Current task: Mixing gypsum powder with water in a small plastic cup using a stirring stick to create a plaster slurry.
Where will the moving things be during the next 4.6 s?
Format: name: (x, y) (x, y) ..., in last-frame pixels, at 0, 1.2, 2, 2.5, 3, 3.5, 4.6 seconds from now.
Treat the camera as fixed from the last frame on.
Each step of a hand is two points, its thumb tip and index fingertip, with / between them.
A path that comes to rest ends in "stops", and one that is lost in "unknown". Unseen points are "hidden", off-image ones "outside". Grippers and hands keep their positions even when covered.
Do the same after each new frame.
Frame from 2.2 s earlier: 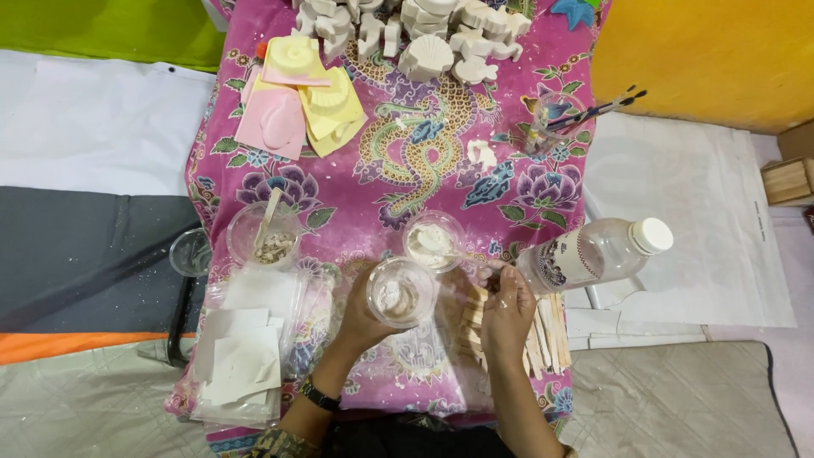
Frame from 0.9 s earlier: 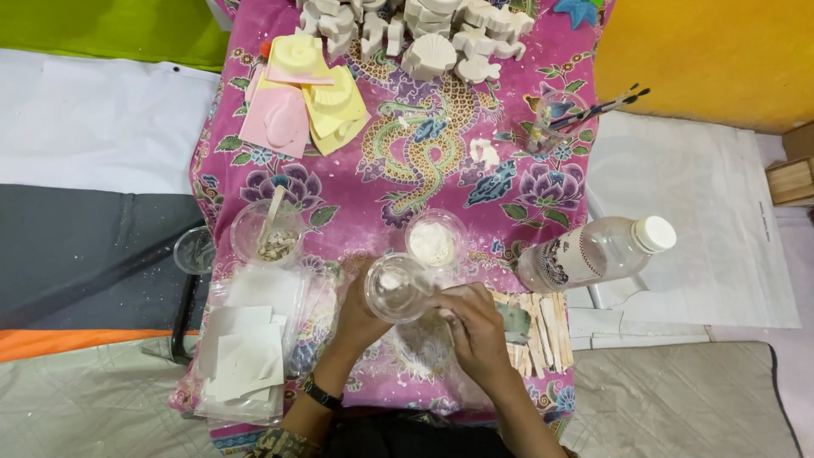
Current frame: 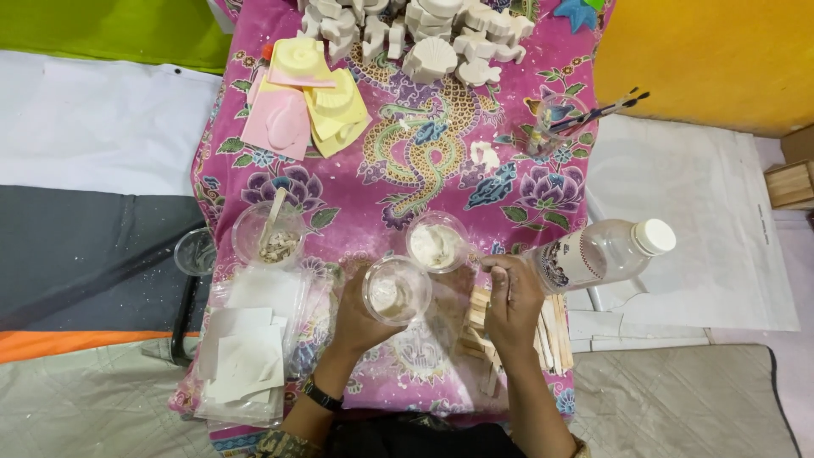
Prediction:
clear plastic mixing cup with wet plaster: (394, 291) (394, 291) (394, 291) (395, 291) (376, 279) (381, 283) (396, 300)
small clear plastic spoon: (463, 260) (452, 265) (453, 271) (460, 265) (461, 257) (461, 261) (411, 304)
left hand: (410, 318)/(385, 276) (415, 316)/(389, 272) (416, 315)/(390, 269) (418, 316)/(388, 268) (399, 307)/(368, 259) (404, 313)/(364, 262) (413, 327)/(379, 270)
right hand: (499, 265)/(482, 261) (463, 267)/(460, 272) (483, 274)/(462, 280) (502, 273)/(474, 279) (514, 273)/(489, 274) (512, 275)/(491, 271) (434, 322)/(420, 319)

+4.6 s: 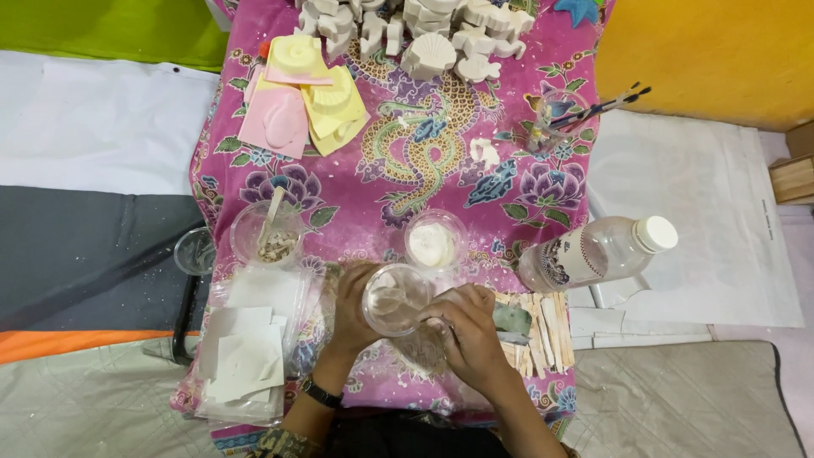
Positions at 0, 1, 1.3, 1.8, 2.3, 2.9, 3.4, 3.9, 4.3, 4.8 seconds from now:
clear plastic mixing cup with wet plaster: (396, 300) (375, 285) (375, 285) (375, 285) (375, 286) (375, 285) (377, 287) (375, 285) (375, 288) (401, 301)
clear plastic cup of gypsum powder: (435, 242) (435, 242) (435, 242) (435, 242) (435, 242) (435, 242) (435, 245) (436, 244) (458, 239) (496, 235)
small clear plastic spoon: (410, 304) (458, 254) (460, 250) (444, 248) (445, 248) (447, 247) (446, 245) (453, 240) (475, 237) (516, 233)
left hand: (413, 327)/(378, 270) (398, 312)/(359, 262) (399, 312)/(361, 264) (399, 312)/(361, 264) (399, 315)/(361, 266) (401, 313)/(362, 264) (400, 315)/(363, 267) (399, 314)/(362, 268) (397, 313)/(366, 267) (419, 333)/(389, 270)
right hand: (433, 322)/(419, 320) (487, 253)/(472, 257) (475, 242)/(473, 257) (451, 240)/(456, 247) (456, 252)/(455, 255) (460, 247)/(455, 248) (444, 245)/(453, 228) (415, 276)/(464, 199) (436, 265)/(491, 199) (469, 250)/(531, 201)

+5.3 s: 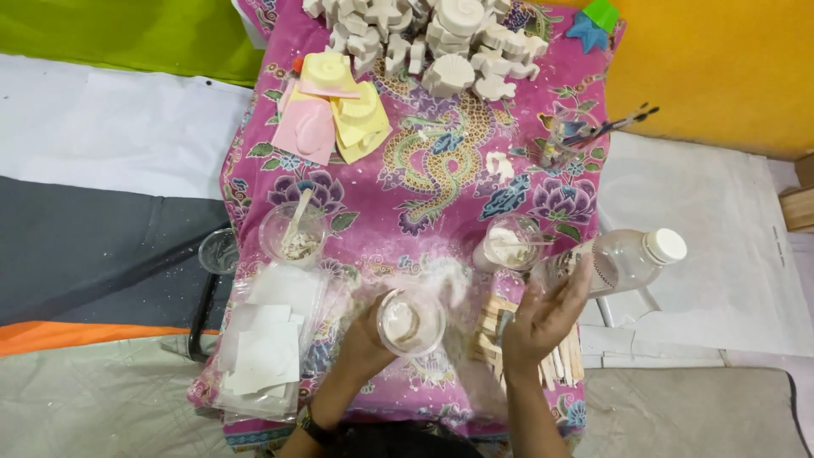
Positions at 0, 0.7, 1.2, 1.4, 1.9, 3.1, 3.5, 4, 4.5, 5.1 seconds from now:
clear plastic mixing cup with wet plaster: (408, 322) (384, 314) (379, 305) (382, 307) (408, 327) stops
plaster-coated wooden stirring stick: (296, 218) (294, 217) (304, 217) (327, 225) (394, 244) (320, 252) (256, 212) stops
left hand: (417, 341)/(398, 293) (398, 333)/(364, 288) (398, 328)/(352, 287) (400, 333)/(356, 288) (413, 380)/(389, 295) (332, 262)/(326, 278) (261, 219)/(260, 221) (260, 210)/(251, 217) stops
right hand: (538, 284)/(588, 265) (293, 202)/(301, 202) (323, 206)/(319, 198) (352, 205)/(348, 199) (420, 228)/(420, 211) (351, 277)/(355, 277) (297, 231)/(296, 230) (278, 220)/(278, 220) (284, 219)/(285, 218) (286, 230)/(286, 229)

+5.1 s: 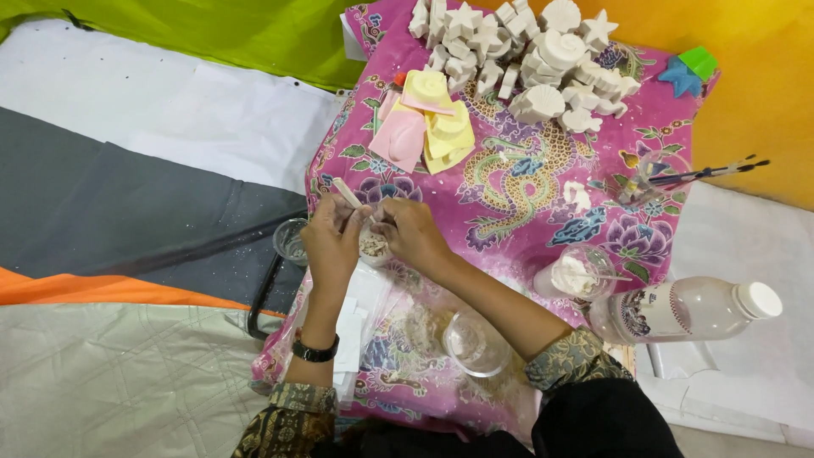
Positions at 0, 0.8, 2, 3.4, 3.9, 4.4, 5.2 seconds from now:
plaster-coated wooden stirring stick: (355, 202) (354, 203) (365, 209) (366, 211) (376, 217) stops
left hand: (365, 208)/(350, 209) (366, 208)/(351, 213) (371, 208)/(369, 204) (378, 207)/(378, 217) (372, 217)/(374, 223) (377, 227)/(373, 227) (374, 226)/(374, 220)
right hand: (375, 228)/(376, 226) (372, 236)/(375, 227) (379, 232)/(382, 215) (393, 222)/(388, 220) (388, 226)/(384, 218) (394, 228)/(390, 221) (398, 215)/(387, 205)

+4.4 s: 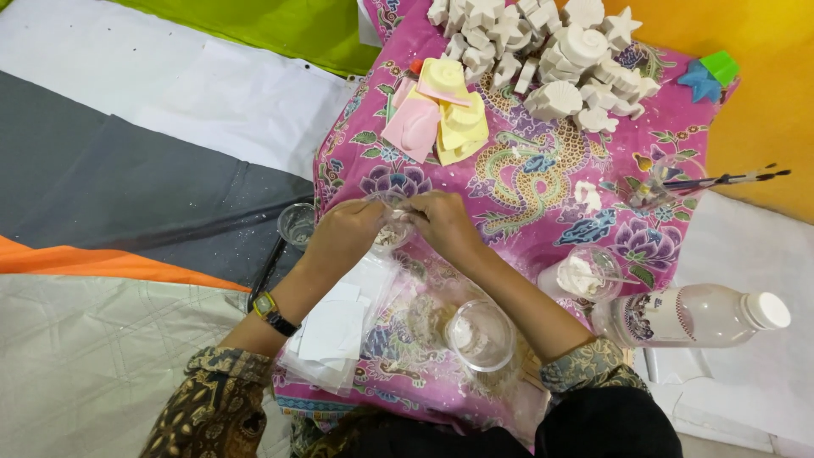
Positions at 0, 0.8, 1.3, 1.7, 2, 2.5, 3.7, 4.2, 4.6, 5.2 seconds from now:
plaster-coated wooden stirring stick: (392, 210) (390, 209) (377, 208) (373, 210) (374, 214) (371, 216) (373, 218) (367, 218) (370, 222) (365, 217)
left hand: (387, 216)/(383, 216) (385, 215)/(385, 209) (365, 219)/(372, 209) (364, 218)/(365, 214) (355, 221)/(359, 218) (354, 223)/(360, 212) (358, 223)/(369, 216) (347, 223)/(354, 213) (352, 221)/(362, 218) (349, 223)/(351, 214)
right hand: (404, 219)/(400, 211) (408, 205)/(398, 195) (394, 201)/(392, 207) (387, 205)/(392, 213) (392, 216)/(391, 219) (402, 222)/(391, 210) (388, 215)/(383, 218) (392, 216)/(381, 214) (391, 218)/(389, 224) (392, 218)/(390, 216)

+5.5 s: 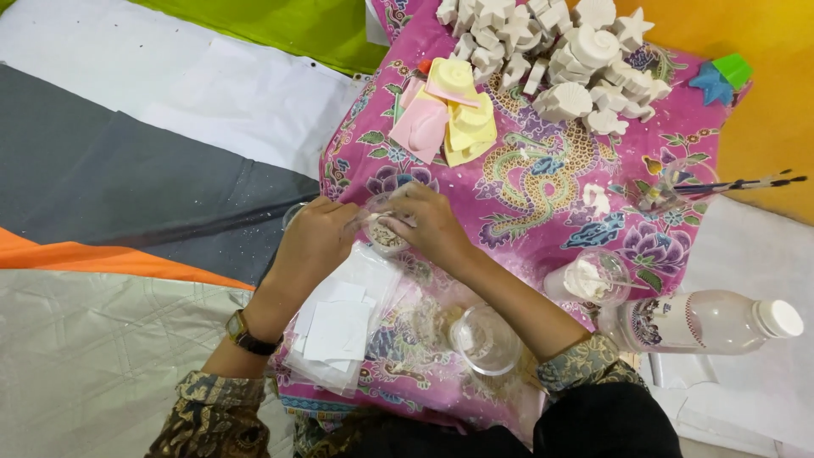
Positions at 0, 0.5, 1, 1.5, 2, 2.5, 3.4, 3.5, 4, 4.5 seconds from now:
clear plastic mixing cup with wet plaster: (483, 340) (483, 340) (483, 340) (483, 340) (483, 340) (483, 340) (500, 327) (498, 324) stops
plaster-coated wooden stirring stick: (369, 218) (373, 219) (374, 220) (380, 219) (386, 219) (460, 183) (641, 329) (616, 332) (524, 320) (523, 315)
left hand: (355, 223)/(359, 215) (362, 225)/(362, 223) (361, 226)/(367, 216) (365, 229)/(375, 219) (377, 226)/(379, 213) (389, 233)/(396, 221) (493, 338)/(487, 302) (494, 338)/(487, 302) (495, 349)/(478, 292) (497, 350)/(483, 294)
right hand: (382, 220)/(380, 212) (388, 219)/(386, 219) (396, 223)/(392, 219) (399, 223)/(400, 227) (383, 231)/(385, 211) (452, 188)/(444, 188) (678, 330)/(698, 313) (662, 332)/(666, 318) (519, 314)/(518, 313) (524, 307)/(515, 303)

